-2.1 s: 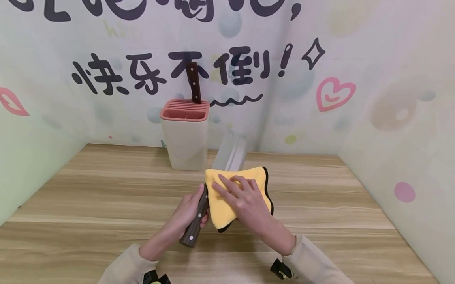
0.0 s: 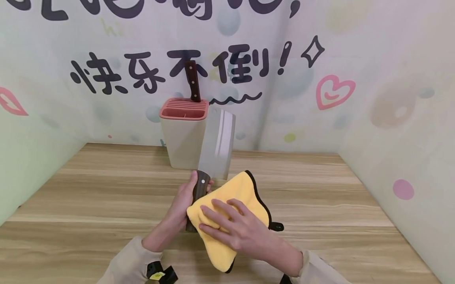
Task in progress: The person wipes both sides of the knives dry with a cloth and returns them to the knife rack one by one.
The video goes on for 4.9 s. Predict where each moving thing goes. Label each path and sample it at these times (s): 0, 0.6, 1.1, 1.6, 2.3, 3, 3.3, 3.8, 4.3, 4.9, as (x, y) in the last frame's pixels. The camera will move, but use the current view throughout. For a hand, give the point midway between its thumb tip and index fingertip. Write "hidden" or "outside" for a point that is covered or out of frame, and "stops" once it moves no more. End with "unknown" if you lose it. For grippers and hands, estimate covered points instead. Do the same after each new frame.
steel cleaver with dark handle: (210, 162) (211, 163) (212, 164) (214, 167) (221, 168) (213, 164) (211, 162) (209, 161) (211, 161) (215, 165)
yellow cloth with black trim: (230, 218) (228, 222) (232, 214) (240, 199) (244, 190) (238, 202) (234, 210) (231, 222) (231, 220) (238, 205)
left hand: (203, 177) (205, 177) (205, 179) (207, 185) (213, 188) (203, 181) (204, 177) (202, 175) (203, 177) (206, 183)
right hand: (208, 225) (206, 234) (211, 222) (219, 198) (225, 185) (217, 197) (213, 210) (211, 228) (211, 227) (218, 207)

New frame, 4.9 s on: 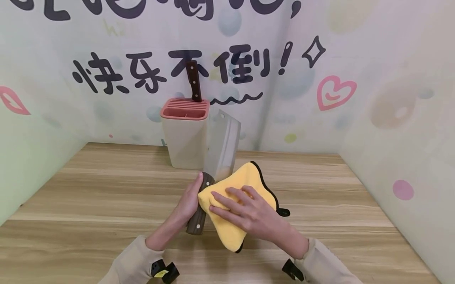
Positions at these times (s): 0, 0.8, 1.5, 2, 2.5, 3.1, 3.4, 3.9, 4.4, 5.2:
yellow cloth with black trim: (239, 204) (243, 192) (250, 188) (252, 188) (250, 191) (246, 195) (245, 197) (240, 201) (238, 207) (238, 218)
left hand: (207, 183) (207, 187) (215, 189) (219, 198) (219, 196) (215, 182) (214, 180) (211, 178) (207, 180) (209, 182)
right hand: (219, 206) (225, 189) (232, 182) (234, 181) (232, 184) (226, 190) (225, 193) (223, 195) (215, 203) (215, 219)

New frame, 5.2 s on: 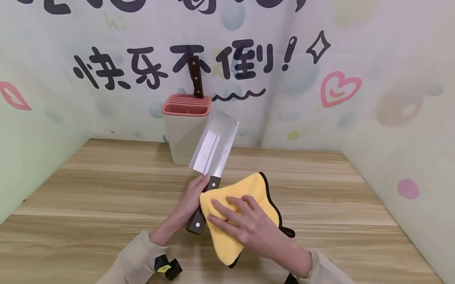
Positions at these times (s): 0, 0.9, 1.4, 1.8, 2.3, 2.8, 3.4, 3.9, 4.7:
steel cleaver with dark handle: (212, 163) (212, 160) (210, 157) (211, 155) (214, 158) (215, 158) (215, 157) (212, 155) (208, 154)
yellow cloth with black trim: (240, 216) (234, 227) (236, 222) (240, 215) (247, 203) (249, 196) (251, 194) (251, 196) (246, 206)
right hand: (217, 217) (212, 239) (214, 228) (219, 219) (224, 204) (228, 195) (232, 187) (232, 189) (224, 204)

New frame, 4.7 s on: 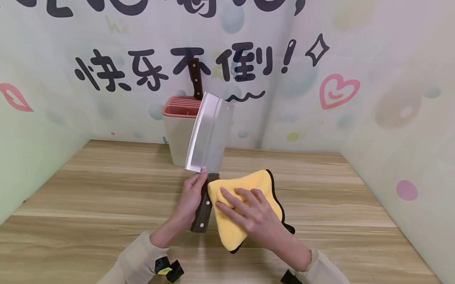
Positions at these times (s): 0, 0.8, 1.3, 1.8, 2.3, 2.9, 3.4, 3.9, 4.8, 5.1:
yellow cloth with black trim: (245, 207) (236, 227) (236, 228) (239, 219) (244, 205) (247, 196) (249, 193) (252, 195) (245, 207) (242, 216)
right hand: (224, 204) (215, 231) (214, 236) (218, 223) (222, 205) (225, 194) (228, 187) (231, 188) (223, 203) (218, 216)

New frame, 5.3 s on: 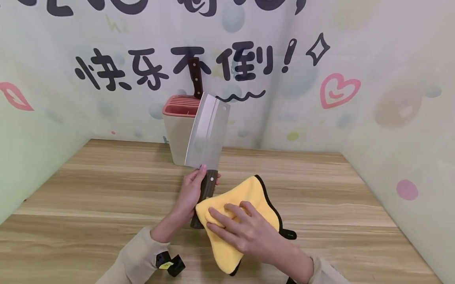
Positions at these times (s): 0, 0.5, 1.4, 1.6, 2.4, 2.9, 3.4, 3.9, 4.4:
yellow cloth with black trim: (239, 222) (235, 226) (241, 212) (242, 208) (247, 199) (243, 206) (239, 217) (234, 226) (236, 223)
left hand: (210, 169) (210, 170) (212, 175) (212, 177) (211, 179) (209, 175) stops
right hand: (216, 223) (213, 232) (220, 213) (221, 208) (227, 193) (222, 200) (216, 216) (213, 232) (215, 227)

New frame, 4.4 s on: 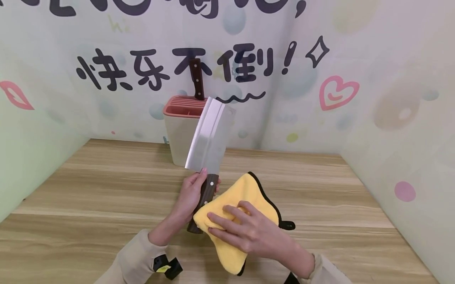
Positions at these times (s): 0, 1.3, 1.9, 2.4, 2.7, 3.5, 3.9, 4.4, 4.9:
steel cleaver with dark handle: (206, 157) (211, 160) (212, 166) (216, 171) (216, 175) (215, 179) (217, 178) (215, 181) (215, 182)
yellow cloth with black trim: (237, 222) (246, 195) (251, 184) (260, 173) (266, 167) (269, 163) (256, 172) (245, 181) (239, 182)
left hand: (211, 174) (211, 179) (216, 184) (216, 189) (215, 193) (214, 196) (217, 196) (218, 204) (219, 206)
right hand: (217, 226) (226, 194) (231, 179) (242, 168) (250, 161) (253, 157) (238, 167) (225, 178) (220, 182)

